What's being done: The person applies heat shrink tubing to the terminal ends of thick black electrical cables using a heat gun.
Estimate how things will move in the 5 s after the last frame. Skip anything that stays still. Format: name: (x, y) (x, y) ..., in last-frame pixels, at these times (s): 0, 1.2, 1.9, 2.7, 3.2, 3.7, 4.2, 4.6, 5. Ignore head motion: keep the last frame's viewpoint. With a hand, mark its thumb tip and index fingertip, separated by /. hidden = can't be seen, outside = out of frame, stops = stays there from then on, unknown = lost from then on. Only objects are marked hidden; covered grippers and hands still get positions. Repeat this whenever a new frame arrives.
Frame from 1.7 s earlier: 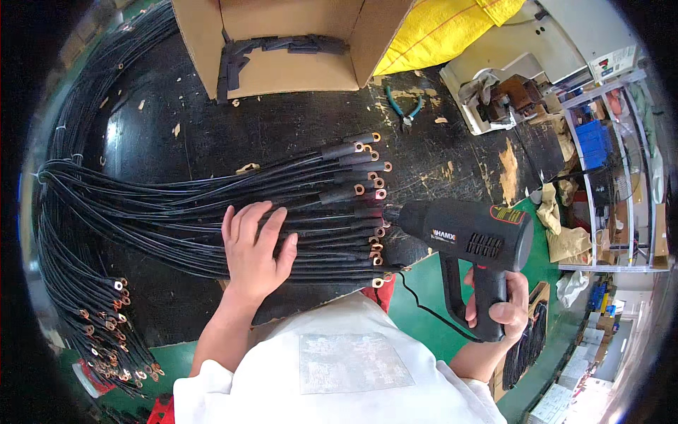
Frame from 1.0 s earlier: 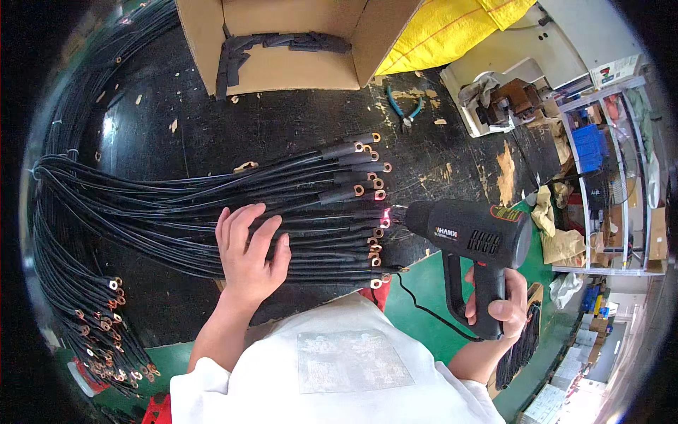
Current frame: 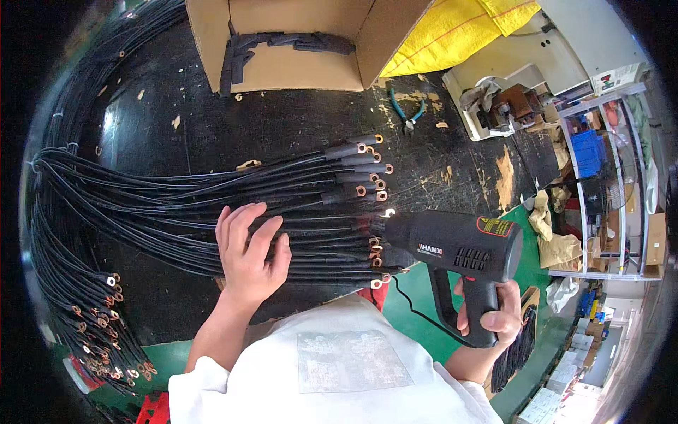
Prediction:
black heat gun: (461, 252) (449, 250) (451, 239) (469, 240) (469, 242) (448, 250) (475, 236) (456, 227) (454, 225)
left hand: (280, 239)/(277, 221) (280, 238)/(276, 221) (278, 238)/(276, 220) (279, 239)/(277, 222) (307, 258)/(297, 237) (317, 259)/(298, 229) (296, 244)/(283, 216) (287, 239)/(278, 218) (285, 243)/(278, 224)
right hand: (492, 321)/(468, 277) (482, 320)/(458, 275) (479, 313)/(457, 269) (490, 311)/(474, 269) (490, 313)/(474, 270) (480, 319)/(457, 279) (491, 307)/(476, 265) (482, 303)/(460, 257) (481, 299)/(459, 260)

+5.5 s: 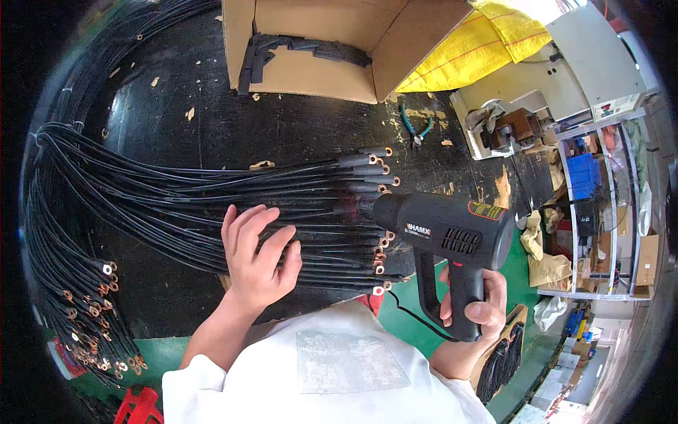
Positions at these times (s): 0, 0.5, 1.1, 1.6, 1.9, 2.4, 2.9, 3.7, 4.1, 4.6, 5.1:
black heat gun: (450, 235) (441, 237) (458, 233) (446, 239) (441, 237) (439, 239) (434, 242) (466, 237) (470, 236) (463, 230) (460, 229)
left hand: (291, 245)/(288, 232) (290, 245)/(289, 233) (290, 244)/(289, 233) (288, 243)/(290, 231) (289, 243)/(291, 232) (290, 243)/(290, 232) (290, 242)/(290, 233) (296, 241)/(294, 221) (309, 245)/(297, 223) (310, 237)/(293, 201) (303, 233)/(286, 203)
right hand: (474, 310)/(454, 266) (468, 313)/(445, 267) (478, 307)/(461, 265) (472, 313)/(449, 267) (468, 312)/(445, 265) (469, 314)/(446, 265) (465, 315)/(441, 269) (483, 306)/(466, 270) (485, 304)/(469, 264) (481, 301)/(465, 259) (478, 303)/(461, 255)

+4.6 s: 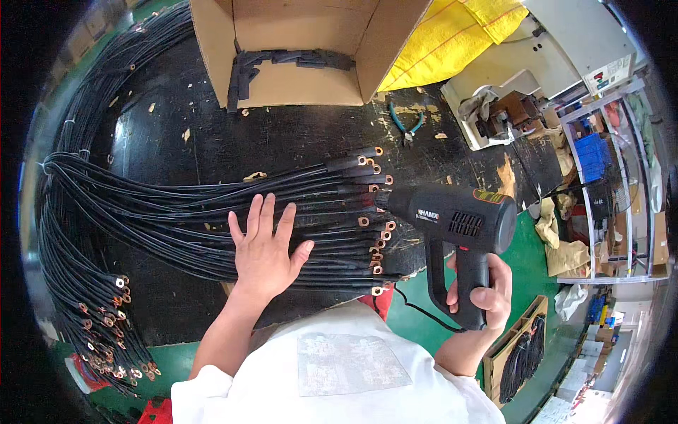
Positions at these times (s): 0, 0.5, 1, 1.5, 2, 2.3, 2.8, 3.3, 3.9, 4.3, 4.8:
black heat gun: (456, 223) (451, 222) (454, 215) (435, 218) (424, 216) (424, 215) (424, 218) (422, 215) (448, 191) stops
left hand: (306, 241)/(287, 208) (299, 238)/(281, 211) (295, 244)/(284, 224) stops
right hand: (478, 296)/(462, 253) (474, 298)/(457, 250) (473, 291)/(459, 247) (461, 295)/(444, 247) (453, 291)/(435, 248) (452, 289)/(435, 247) (456, 289)/(435, 252) (455, 286)/(437, 246) (467, 265)/(451, 227) (471, 261)/(455, 223) (466, 259)/(452, 222)

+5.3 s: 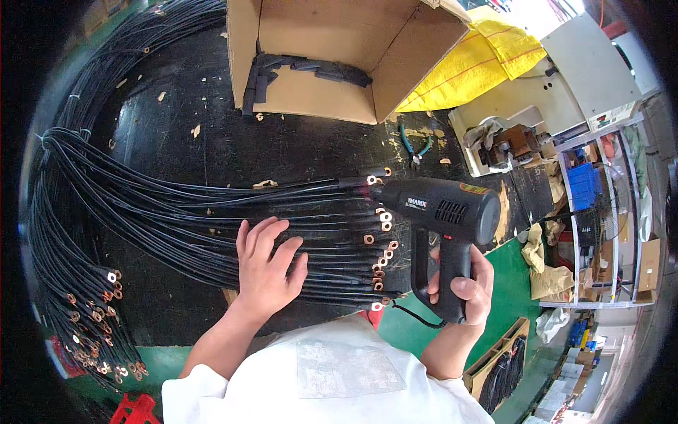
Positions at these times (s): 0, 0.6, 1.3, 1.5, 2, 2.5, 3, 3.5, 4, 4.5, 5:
black heat gun: (442, 215) (437, 215) (461, 221) (465, 224) (464, 223) (457, 222) (437, 221) (446, 221) (451, 211) (452, 211) (459, 213)
right hand: (457, 283)/(443, 247) (454, 284)/(439, 247) (472, 287)/(458, 252) (476, 287)/(462, 255) (475, 286)/(461, 254) (469, 286)/(456, 252) (460, 289)/(440, 254) (465, 290)/(447, 253) (464, 281)/(449, 244) stops

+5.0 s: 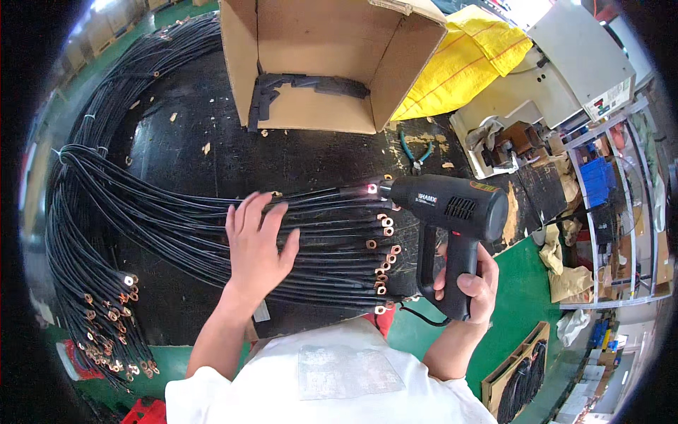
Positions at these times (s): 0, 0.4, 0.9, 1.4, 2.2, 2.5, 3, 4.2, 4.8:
black heat gun: (451, 211) (453, 219) (443, 217) (424, 220) (423, 225) (451, 214) (454, 213) (432, 206) (429, 216)
left hand: (291, 235)/(282, 206) (302, 233)/(292, 223) (308, 236)/(307, 218) (291, 217)/(289, 200) (289, 216)/(286, 198) (293, 216)/(288, 193) (300, 224)/(287, 205) (298, 224)/(293, 207) (297, 224)/(293, 206)
right hand: (464, 280)/(450, 243) (466, 290)/(453, 253) (459, 289)/(443, 252) (445, 293)/(428, 252) (445, 297)/(429, 259) (460, 280)/(450, 248) (464, 277)/(453, 244) (447, 274)/(435, 241) (448, 288)/(434, 250)

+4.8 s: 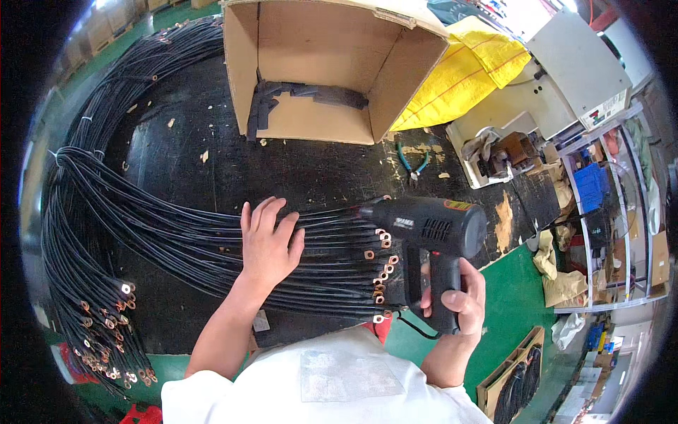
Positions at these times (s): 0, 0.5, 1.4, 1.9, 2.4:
black heat gun: (429, 229) (447, 221) (438, 228) (452, 247) (498, 236)
left hand: (297, 234)/(294, 216) (295, 234)/(291, 217) (291, 231)/(287, 215) (289, 230)/(285, 213) (222, 285)/(218, 271)
right hand: (447, 299)/(433, 261) (451, 282)/(443, 250) (446, 290)/(434, 253) (457, 308)/(446, 273) (485, 281)/(484, 258)

